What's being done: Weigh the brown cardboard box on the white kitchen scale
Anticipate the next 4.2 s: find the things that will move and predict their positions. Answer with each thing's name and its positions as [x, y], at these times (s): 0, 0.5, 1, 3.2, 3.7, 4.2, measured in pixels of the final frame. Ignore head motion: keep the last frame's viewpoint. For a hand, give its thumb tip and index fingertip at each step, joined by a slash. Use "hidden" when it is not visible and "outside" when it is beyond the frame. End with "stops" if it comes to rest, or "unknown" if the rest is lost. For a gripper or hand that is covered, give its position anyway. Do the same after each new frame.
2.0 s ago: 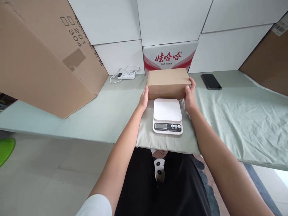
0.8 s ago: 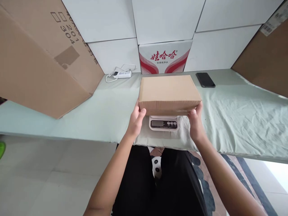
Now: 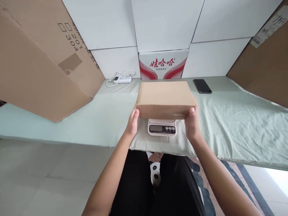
small brown cardboard box: [166, 100] [163, 85] [164, 87] [165, 82] [164, 87] [167, 80]
left hand: [135, 107]/[142, 97] [139, 84]/[148, 84] [129, 85]/[133, 83] [141, 83]/[147, 81] [136, 86]/[140, 84] unknown
right hand: [192, 107]/[190, 93] [181, 87]/[180, 79] [193, 87]/[192, 83] [181, 86]/[187, 74] [189, 87]/[190, 83] [186, 94]/[189, 77]

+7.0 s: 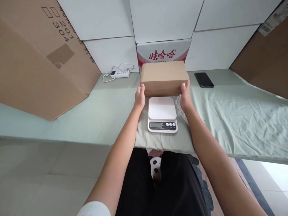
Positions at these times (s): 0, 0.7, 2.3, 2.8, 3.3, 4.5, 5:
small brown cardboard box: [164, 79] [169, 96] stops
left hand: [141, 84]/[146, 80] [145, 112]/[145, 98] [143, 112]/[138, 95] unknown
right hand: [183, 83]/[182, 73] [190, 110]/[196, 91] [188, 111]/[198, 91] [193, 109]/[202, 90] [196, 108]/[201, 92] [197, 108]/[199, 97] [197, 105]/[194, 97]

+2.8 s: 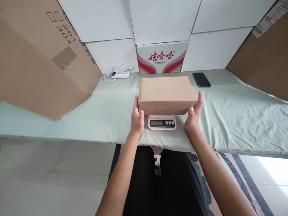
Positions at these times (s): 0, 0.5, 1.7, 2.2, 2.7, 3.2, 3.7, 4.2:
small brown cardboard box: [167, 95] [166, 96] [166, 96] [166, 96] [166, 96] [166, 96] [166, 95] [163, 72]
right hand: [190, 108]/[198, 90] [192, 107]/[197, 91] [194, 106]/[196, 96] [194, 104]/[192, 96] [199, 102]/[192, 98] [202, 101]/[191, 97] [198, 99]/[188, 91] [186, 77]/[183, 68]

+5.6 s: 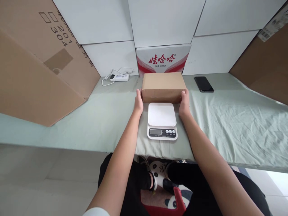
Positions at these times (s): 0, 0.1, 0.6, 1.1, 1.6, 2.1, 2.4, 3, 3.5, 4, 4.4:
small brown cardboard box: [163, 88] [163, 87] [163, 87] [166, 82] [165, 102] stops
left hand: [136, 88]/[146, 86] [137, 88]/[147, 86] [137, 88]/[146, 88] [129, 95]/[144, 86] [128, 117]/[142, 104] [130, 116]/[144, 104] [130, 116]/[143, 105] [128, 118]/[140, 102] [129, 117]/[142, 104] [130, 119]/[143, 105] [128, 118]/[136, 102]
right hand: [182, 91]/[178, 88] [182, 91]/[178, 89] [179, 91]/[178, 85] [192, 94]/[188, 80] [190, 114]/[187, 100] [192, 115]/[190, 101] [191, 116]/[191, 101] [191, 118]/[193, 103] [191, 118]/[190, 104] [191, 117]/[188, 105] [197, 116]/[197, 102]

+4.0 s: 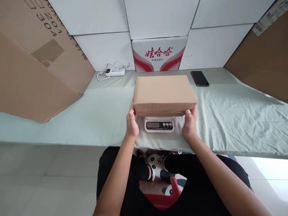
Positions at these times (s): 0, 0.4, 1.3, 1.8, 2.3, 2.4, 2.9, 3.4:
left hand: [128, 112]/[140, 99] [125, 111]/[133, 96] stops
right hand: [187, 109]/[184, 98] [193, 108]/[193, 95] [196, 106]/[192, 95] [195, 107]/[190, 96] stops

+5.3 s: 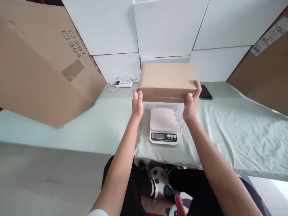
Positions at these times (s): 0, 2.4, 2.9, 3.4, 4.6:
small brown cardboard box: [167, 83] [164, 94] [164, 94] [164, 91] [167, 110]
left hand: [140, 91]/[144, 88] [140, 94]/[145, 92] [141, 94]/[147, 93] unknown
right hand: [189, 94]/[194, 80] [186, 95]/[187, 88] [183, 96]/[183, 88] [183, 95]/[185, 84] [188, 124]/[194, 108]

